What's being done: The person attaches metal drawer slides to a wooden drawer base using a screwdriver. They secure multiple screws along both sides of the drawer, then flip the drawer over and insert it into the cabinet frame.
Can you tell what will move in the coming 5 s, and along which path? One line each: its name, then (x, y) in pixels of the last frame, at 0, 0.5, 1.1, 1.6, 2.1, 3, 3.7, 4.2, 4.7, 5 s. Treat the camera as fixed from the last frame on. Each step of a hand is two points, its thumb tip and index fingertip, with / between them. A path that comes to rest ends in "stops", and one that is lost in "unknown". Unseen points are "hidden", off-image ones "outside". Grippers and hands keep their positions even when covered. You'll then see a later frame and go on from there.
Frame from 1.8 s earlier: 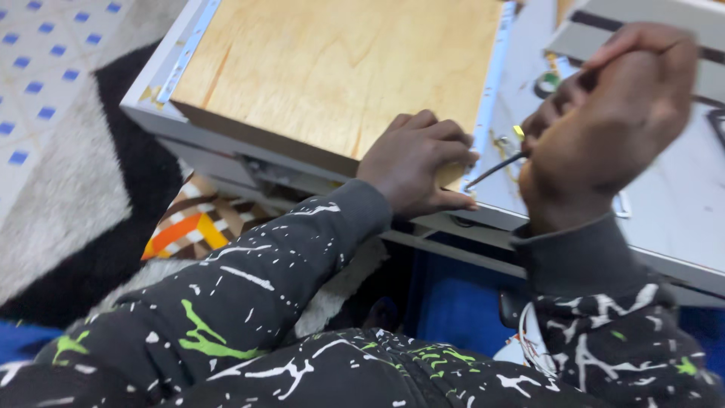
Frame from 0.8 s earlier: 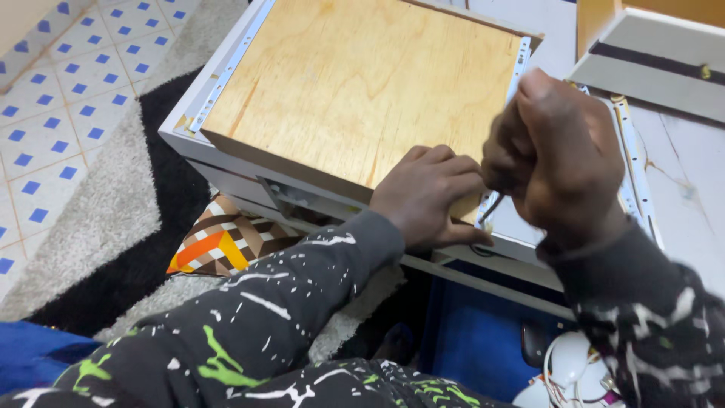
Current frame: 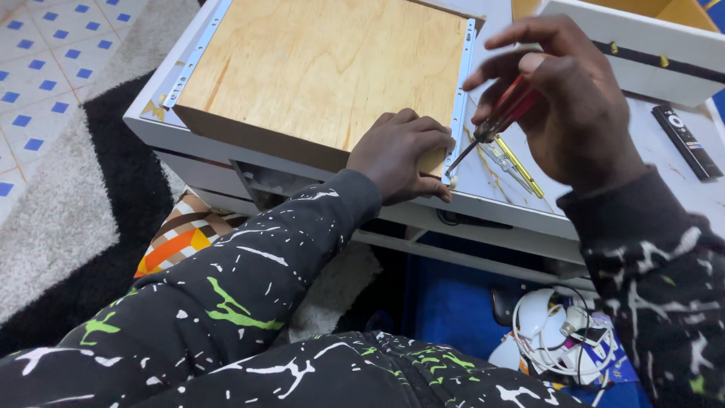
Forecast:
red-handled screwdriver: (491, 127) (469, 104) (494, 145) (494, 134) (465, 125) (482, 119) (470, 137) (552, 149) (484, 194) (479, 201)
left hand: (447, 200)/(446, 147) (452, 194)/(449, 147) (452, 197)/(446, 148) (453, 196)/(448, 150) (454, 194)/(445, 153) (451, 192)/(446, 149) (453, 194)/(448, 151) (436, 201)/(446, 143) (424, 183)/(426, 137) (426, 182)/(428, 137)
right hand: (545, 61)/(501, 54) (480, 14)/(453, 59) (598, 58)/(564, 77) (504, 79)/(470, 68) (474, 21)/(454, 17) (522, 58)/(488, 39) (514, 45)/(503, 69) (599, 44)/(600, 48) (445, 190)/(459, 177) (446, 190)/(458, 179)

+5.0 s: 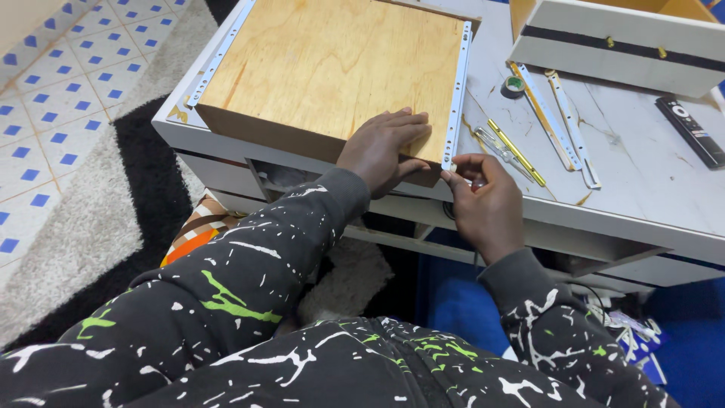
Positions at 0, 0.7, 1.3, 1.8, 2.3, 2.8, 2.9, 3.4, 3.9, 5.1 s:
red-handled screwdriver: (477, 184) (474, 180) (519, 106) (465, 85) (448, 70) (448, 65) (449, 65) (448, 61) (440, 60) (589, 123)
left hand: (426, 168)/(427, 126) (427, 166)/(427, 127) (459, 180)/(434, 121) stops
right hand: (445, 174)/(457, 164) (447, 169)/(458, 160) (606, 41)/(571, 80) (555, 33)/(538, 73) (548, 23)/(531, 71) (547, 21)/(526, 73) (545, 22)/(525, 72) (539, 19)/(516, 69) (484, 44)/(470, 54) (671, 103)/(652, 114)

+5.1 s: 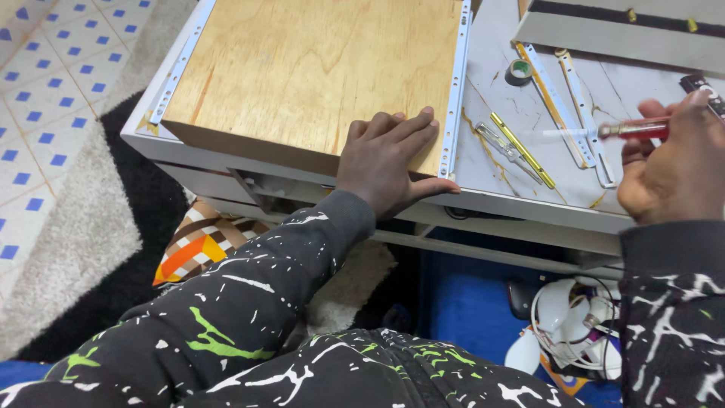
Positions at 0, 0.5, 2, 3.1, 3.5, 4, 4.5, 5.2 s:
red-handled screwdriver: (612, 130) (564, 147) (546, 170) stops
clear-handled tester screwdriver: (506, 151) (506, 151) (550, 76) (519, 136) (478, 141) (469, 141) (462, 145) (452, 150)
left hand: (456, 195)/(430, 127) (455, 196)/(432, 127) (461, 196)/(435, 124) (452, 210)/(445, 121) (451, 196)/(439, 144) stops
right hand: (708, 95)/(683, 107) (575, 150)/(591, 162) (575, 44)/(589, 12) (654, 24)/(584, 77) (583, 44)/(530, 85) (570, 42)/(523, 91) (547, 42)/(509, 92) (484, 60)/(458, 69)

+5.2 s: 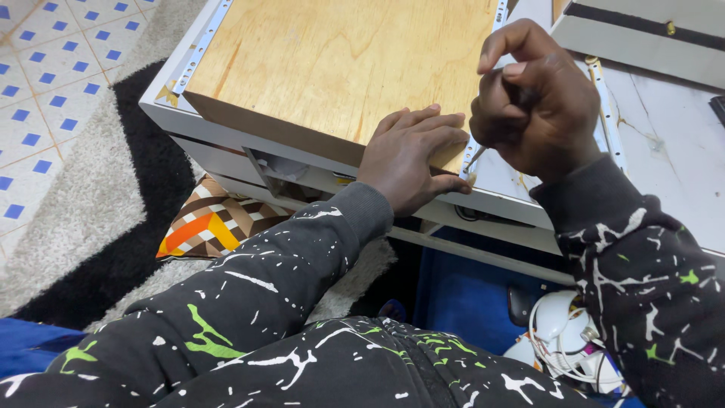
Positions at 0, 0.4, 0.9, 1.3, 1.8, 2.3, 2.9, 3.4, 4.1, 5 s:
clear-handled tester screwdriver: (485, 147) (493, 149) (480, 146) (477, 147) (496, 135) (478, 145) (497, 139) (531, 147) (555, 168) (491, 161)
left hand: (470, 192)/(461, 141) (469, 192)/(461, 141) (469, 190)/(460, 141) (469, 189)/(462, 141) (471, 191)/(463, 141) (472, 190)/(461, 139) (471, 187)/(464, 139) (473, 196)/(466, 138) (484, 193)/(470, 175) (461, 187)/(466, 130)
right hand: (526, 58)/(498, 65) (579, 66)/(559, 75) (507, 73)/(468, 32) (536, 31)/(511, 104) (575, 36)/(534, 79) (516, 34)/(476, 79) (603, 34)/(542, 84) (655, 32)/(598, 89) (533, 183)/(524, 169) (519, 165)/(502, 162)

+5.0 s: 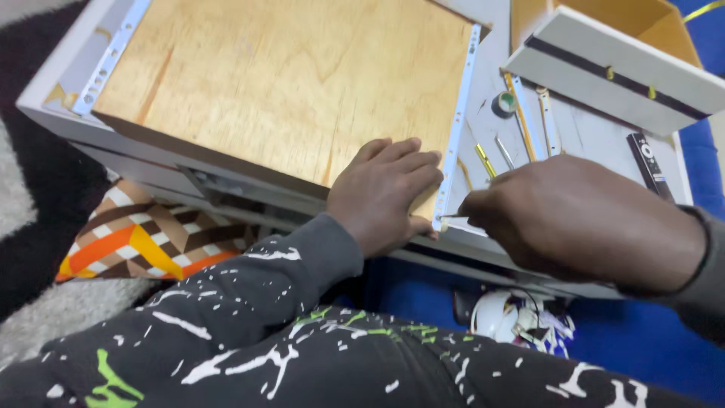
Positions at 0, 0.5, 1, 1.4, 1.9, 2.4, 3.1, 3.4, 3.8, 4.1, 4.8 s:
clear-handled tester screwdriver: (464, 215) (460, 208) hidden hidden hidden hidden (498, 196) (492, 218) (472, 200) (492, 215) (482, 217)
left hand: (431, 232)/(438, 174) (440, 243)/(436, 171) (456, 215)/(474, 207) (447, 209)/(470, 206) (448, 210)/(459, 217) (478, 211)/(484, 202) (478, 207)/(473, 213) (420, 189)/(424, 165) (453, 213)/(456, 192) (427, 214)/(427, 195) (452, 206)/(452, 198)
right hand: (494, 226)/(474, 215) (503, 212)/(500, 215) (429, 186)/(436, 136) (522, 128)/(522, 188) (576, 109)/(520, 155) (516, 189)/(524, 196) (552, 121)/(563, 140) (526, 148)/(508, 102) (527, 113)/(498, 104) (598, 123)/(521, 153) (567, 138)/(514, 180)

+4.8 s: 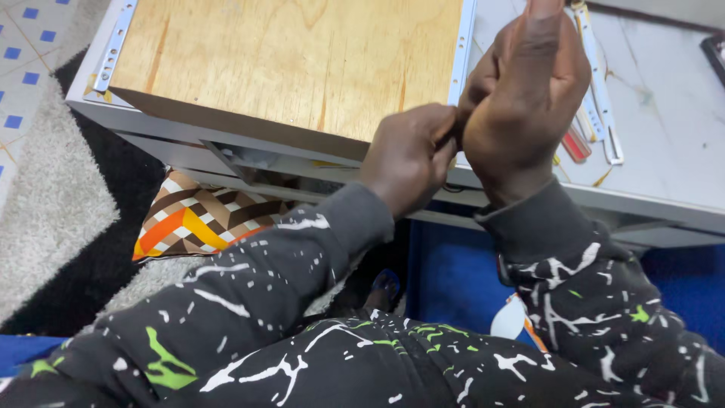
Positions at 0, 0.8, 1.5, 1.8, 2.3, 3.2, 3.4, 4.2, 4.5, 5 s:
clear-handled tester screwdriver: (473, 132) (466, 138) (476, 230) (479, 240) (502, 132) (471, 124) (468, 126) (456, 145) (484, 124) (460, 126)
left hand: (455, 137)/(454, 129) (468, 149)/(472, 143) (428, 174)/(416, 180) (427, 164)/(416, 166) (450, 174)/(432, 139) stops
right hand: (553, 10)/(509, 85) (501, 39)/(473, 71) (438, 176)/(446, 167) (443, 168)/(451, 164) (656, 21)/(576, 76) (543, 3)/(505, 66) (519, 26)/(485, 69) (590, 27)/(524, 84) (530, 33)/(496, 29) outside/(485, 55)

